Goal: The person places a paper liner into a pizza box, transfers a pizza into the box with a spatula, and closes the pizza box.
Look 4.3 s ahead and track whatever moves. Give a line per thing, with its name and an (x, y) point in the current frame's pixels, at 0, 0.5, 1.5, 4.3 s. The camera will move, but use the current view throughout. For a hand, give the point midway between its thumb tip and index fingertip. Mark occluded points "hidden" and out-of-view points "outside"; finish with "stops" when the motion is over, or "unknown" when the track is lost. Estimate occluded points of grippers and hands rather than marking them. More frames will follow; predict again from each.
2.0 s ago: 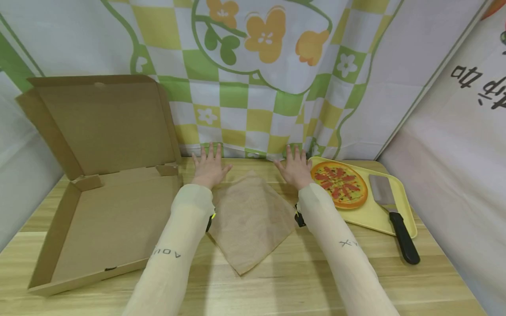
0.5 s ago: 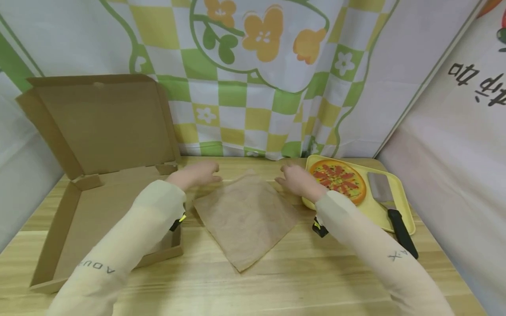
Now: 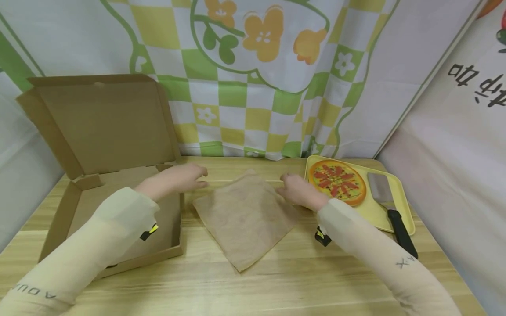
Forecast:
left hand: (202, 179) (178, 180) (114, 188) unknown
right hand: (271, 182) (270, 188) (272, 198) (270, 202)

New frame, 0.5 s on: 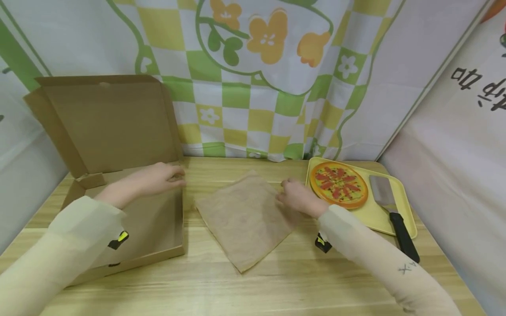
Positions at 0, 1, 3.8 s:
left hand: (181, 180) (118, 188) unknown
right hand: (272, 189) (274, 199) (272, 203)

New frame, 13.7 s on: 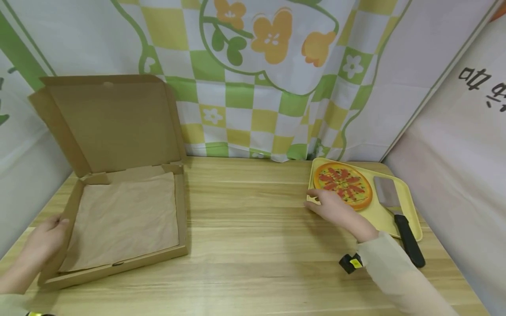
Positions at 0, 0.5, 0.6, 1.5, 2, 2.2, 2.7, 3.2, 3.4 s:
right hand: (297, 196) (322, 192) (327, 192) (354, 192) (364, 196) (367, 197) (371, 202) (379, 204) (382, 205)

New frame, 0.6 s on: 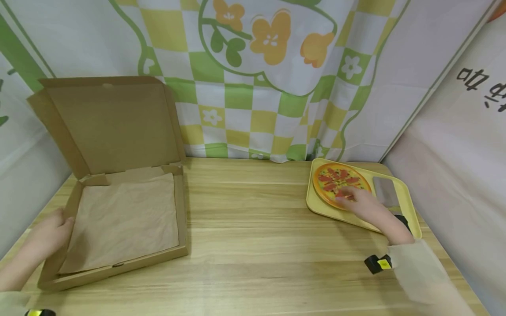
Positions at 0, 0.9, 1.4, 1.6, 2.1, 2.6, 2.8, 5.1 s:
right hand: (326, 192) (353, 193) (363, 196) (366, 198) (370, 202) (378, 204) (382, 205) (391, 232)

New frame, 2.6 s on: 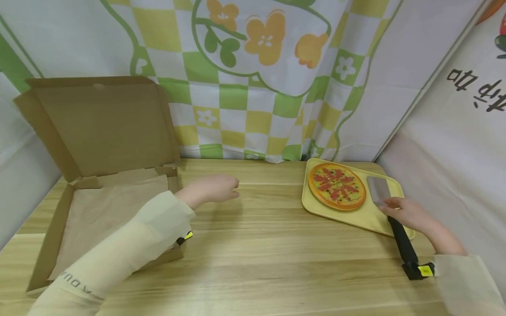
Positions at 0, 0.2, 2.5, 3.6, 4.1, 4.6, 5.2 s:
metal spatula with black handle: (393, 220) (393, 220) (390, 214) hidden hidden (396, 222) (374, 214)
left hand: (230, 193) (239, 193) (296, 193) stops
right hand: (372, 203) (376, 204) (386, 230) unknown

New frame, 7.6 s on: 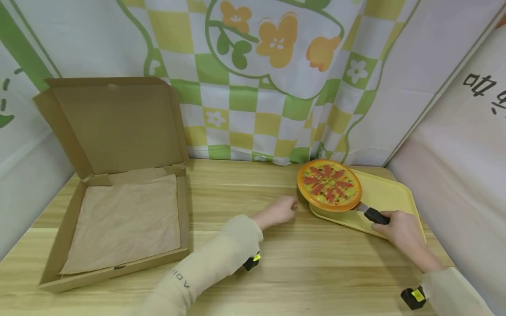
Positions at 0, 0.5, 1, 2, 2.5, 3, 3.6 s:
toy pizza: (330, 184) (318, 185) (303, 185) (271, 185) (252, 184) (231, 186) (209, 187)
metal spatula with black handle: (364, 209) (355, 209) (342, 206) (312, 202) (295, 199) (277, 199) (256, 198)
left hand: (289, 207) (270, 207) (245, 207) (196, 198) (152, 192) (109, 193) (83, 198)
right hand: (366, 218) (356, 217) (343, 215) (315, 209) (300, 206) (282, 204) (263, 203)

